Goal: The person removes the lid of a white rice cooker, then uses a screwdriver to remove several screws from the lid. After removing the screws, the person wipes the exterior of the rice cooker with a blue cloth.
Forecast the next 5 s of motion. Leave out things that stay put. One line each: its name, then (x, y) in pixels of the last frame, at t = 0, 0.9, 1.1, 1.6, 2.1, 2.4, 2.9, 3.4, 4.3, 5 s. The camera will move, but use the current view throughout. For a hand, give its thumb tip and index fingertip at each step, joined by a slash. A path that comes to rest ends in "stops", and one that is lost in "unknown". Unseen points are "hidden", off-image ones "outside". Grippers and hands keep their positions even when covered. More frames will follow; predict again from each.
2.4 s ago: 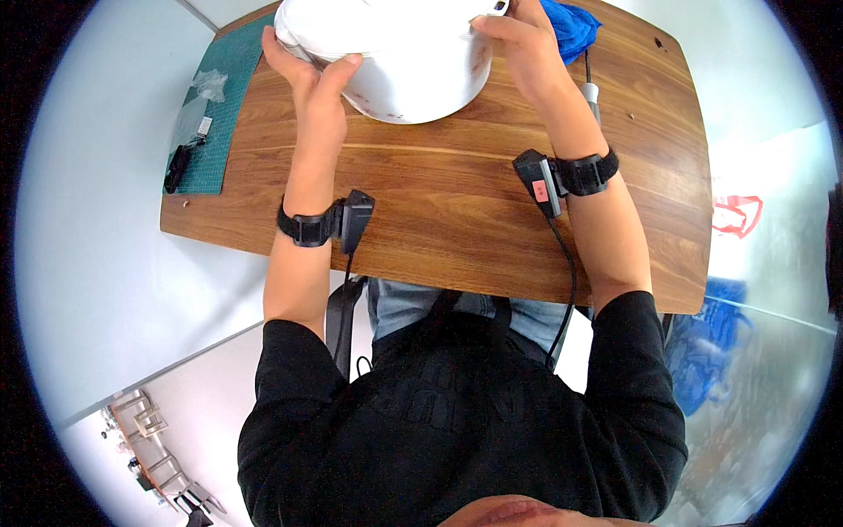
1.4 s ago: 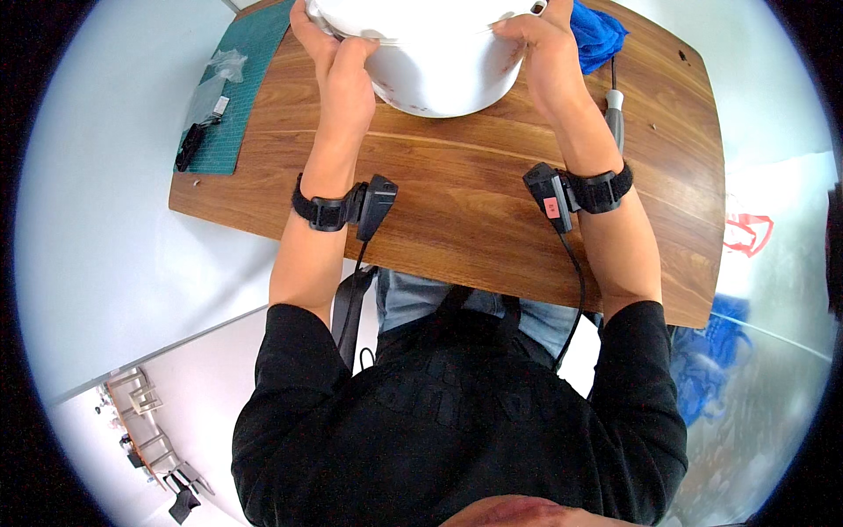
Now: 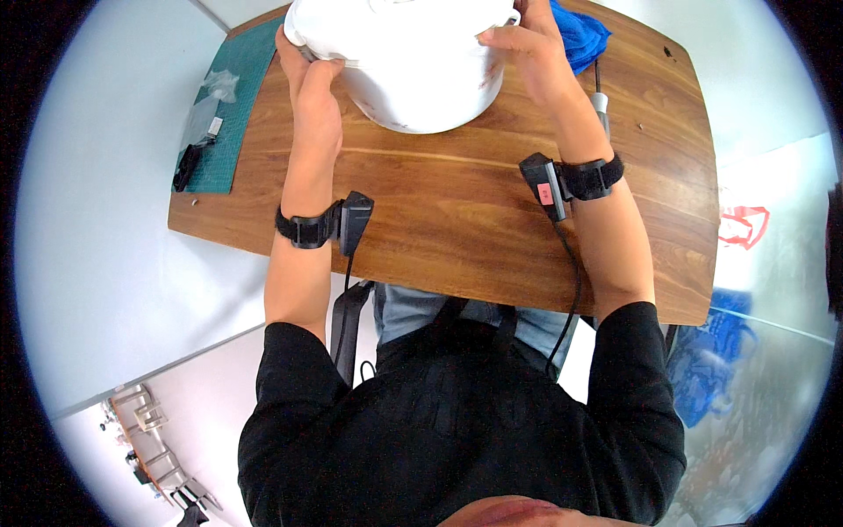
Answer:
white rice cooker body: (421, 82) (423, 89) (420, 93) (420, 94) (420, 96) (421, 95) (409, 42) stops
white rice cooker lid: (399, 22) (397, 24) (395, 29) (398, 30) (399, 32) (399, 30) (404, 9) (414, 2) (212, 122) (288, 110)
left hand: (333, 60)/(306, 11) (315, 62)/(297, 14) (309, 64)/(296, 13) unknown
right hand: (485, 35)/outside (498, 34)/outside (503, 31)/outside (507, 31)/outside (514, 26)/outside (513, 24)/outside outside outside (216, 67)/(222, 40) (308, 86)/(315, 69)

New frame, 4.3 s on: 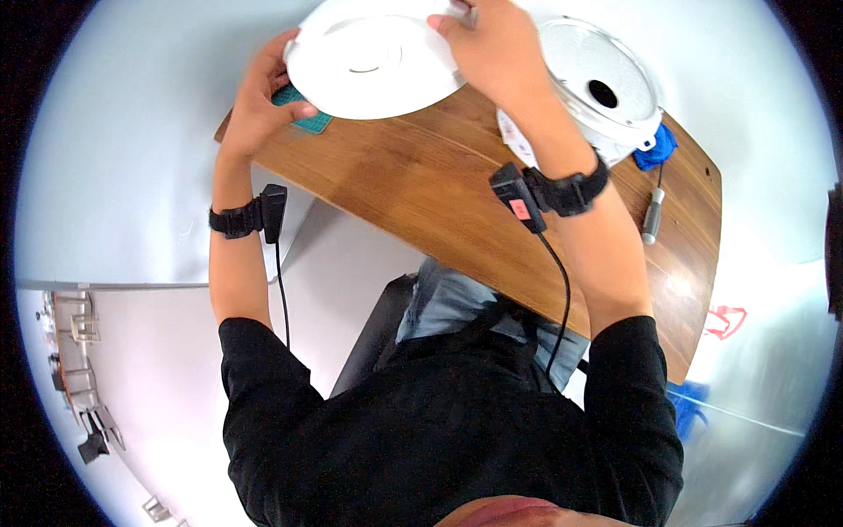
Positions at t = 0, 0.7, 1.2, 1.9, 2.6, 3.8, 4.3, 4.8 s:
white rice cooker body: (589, 99) (589, 99) (589, 99) (587, 108) (620, 125) (635, 127) (628, 130) (628, 130)
white rice cooker lid: (377, 57) (401, 89) (401, 83) (438, 74) stops
gray-handled screwdriver: (656, 199) (656, 199) (656, 199) (655, 199) (654, 199) (738, 120) (663, 65) (669, 73)
left hand: (322, 111)/(303, 34) (362, 126)/(358, 73) (357, 99)/(354, 53) (556, 128)/(555, 73) (595, 137)/(599, 93) (622, 96)/(626, 76) (620, 95)/(625, 83) (633, 107)/(640, 96)
right hand: (428, 13)/outside (435, 77)/(446, 66) (418, 99)/(425, 63) (619, 149)/(635, 122) (638, 208)/(661, 205) (782, 151)/(784, 138) (687, 36)/(677, 40) (685, 23)/(679, 31)

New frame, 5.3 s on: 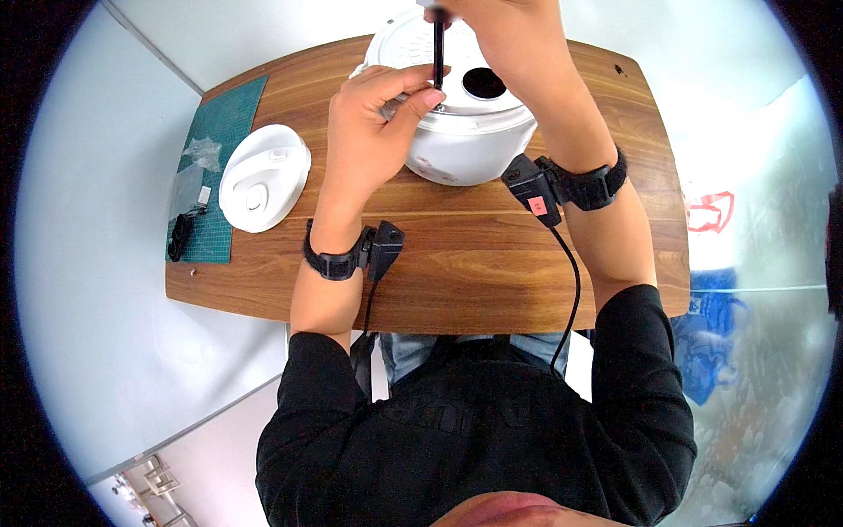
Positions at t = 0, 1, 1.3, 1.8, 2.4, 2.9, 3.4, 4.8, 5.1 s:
gray-handled screwdriver: (439, 29) (437, 13) (437, 18) (435, 19) (430, 37) (443, 45) stops
left hand: (440, 93)/(442, 75) (445, 97)/(437, 88) (451, 86)/(448, 84) (449, 85)/(448, 78) (437, 75)/(432, 39) (434, 62)/(429, 47) (439, 69)/(426, 54) (431, 75)/(419, 69) (437, 76)/(415, 70)

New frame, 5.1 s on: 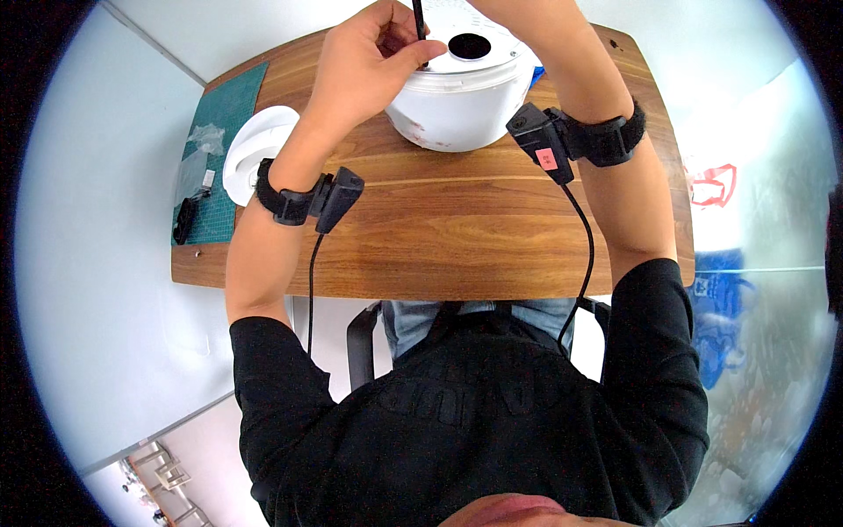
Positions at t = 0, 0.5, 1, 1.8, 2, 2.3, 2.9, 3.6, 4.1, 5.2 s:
gray-handled screwdriver: (419, 18) (421, 16) (414, 21) (592, 58) (618, 79) (620, 82) (620, 91) (602, 55) (514, 23) outside
small silver screw: (425, 69) (424, 67) hidden hidden hidden hidden hidden (569, 131) stops
left hand: (423, 47)/(401, 44) (425, 65)/(429, 37) (429, 69)/(426, 38) (551, 127)/(562, 94) (564, 146)/(576, 125) (551, 136)/(565, 128) (545, 129)/(562, 122) (497, 88)/(495, 40) (498, 84)/(485, 49) (486, 89)/(475, 54)
right hand: outside outside outside outside (618, 45)/(629, 23) (620, 53)/(629, 37) (625, 53)/(634, 37) (606, 20)/outside outside outside

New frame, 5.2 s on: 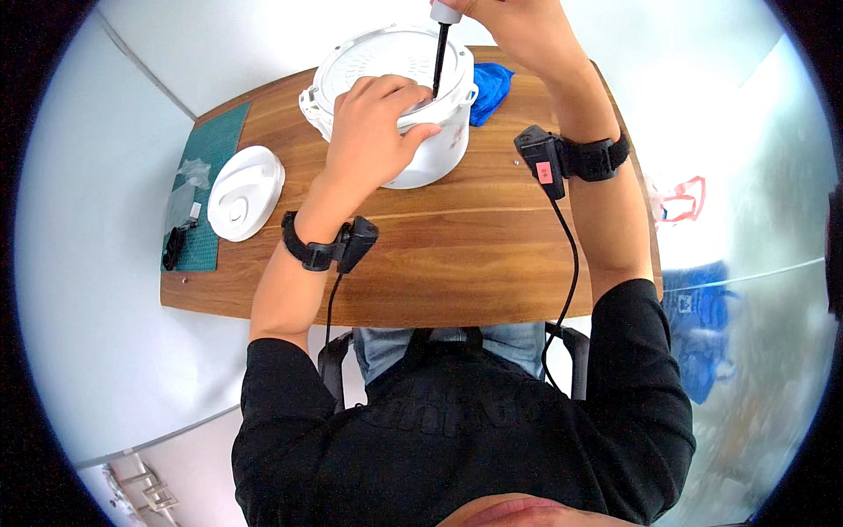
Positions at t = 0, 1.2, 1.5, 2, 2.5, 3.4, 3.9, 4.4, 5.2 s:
gray-handled screwdriver: (444, 26) (410, 44) (412, 43) (418, 47) (417, 49) (422, 45) (428, 40) (470, 66) (552, 93)
small silver screw: (435, 99) (416, 100) (417, 100) (417, 100) (418, 100) (418, 98) (418, 96) hidden hidden
left hand: (432, 129)/(421, 97) (423, 74)/(427, 72) (422, 75)/(422, 76) (431, 81)/(413, 83) (425, 79)/(420, 72) (436, 87)/(413, 82) (419, 100)/(427, 74) (452, 98)/(458, 69) (499, 172)/(509, 151)
right hand: outside (385, 6)/(382, 11) (389, 12)/(403, 3) (399, 10)/outside (390, 8)/outside outside outside outside (550, 66)/(562, 43)

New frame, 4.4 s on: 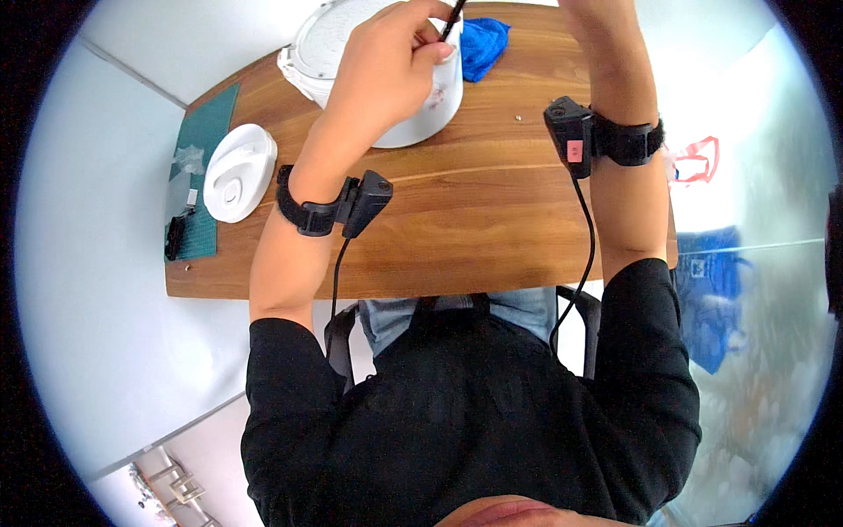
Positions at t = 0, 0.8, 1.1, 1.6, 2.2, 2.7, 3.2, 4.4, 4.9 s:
white rice cooker body: (382, 69) (382, 69) (382, 69) (382, 69) (371, 73) (354, 88) stops
gray-handled screwdriver: (454, 14) (550, 43) (547, 44) (542, 40) (513, 29) (380, 30) (363, 34) (351, 13) (351, 17)
left hand: (439, 51)/(443, 21) (499, 128)/(509, 107) (501, 125)/(509, 107) (472, 93)/(477, 75) (381, 109)/(377, 68) (371, 105)/(358, 69) (376, 96)/(361, 70) (382, 51)/(374, 54) (380, 51)/(375, 50)
right hand: outside (546, 15)/outside (542, 16)/outside (535, 16)/outside (504, 7)/outside outside outside outside outside

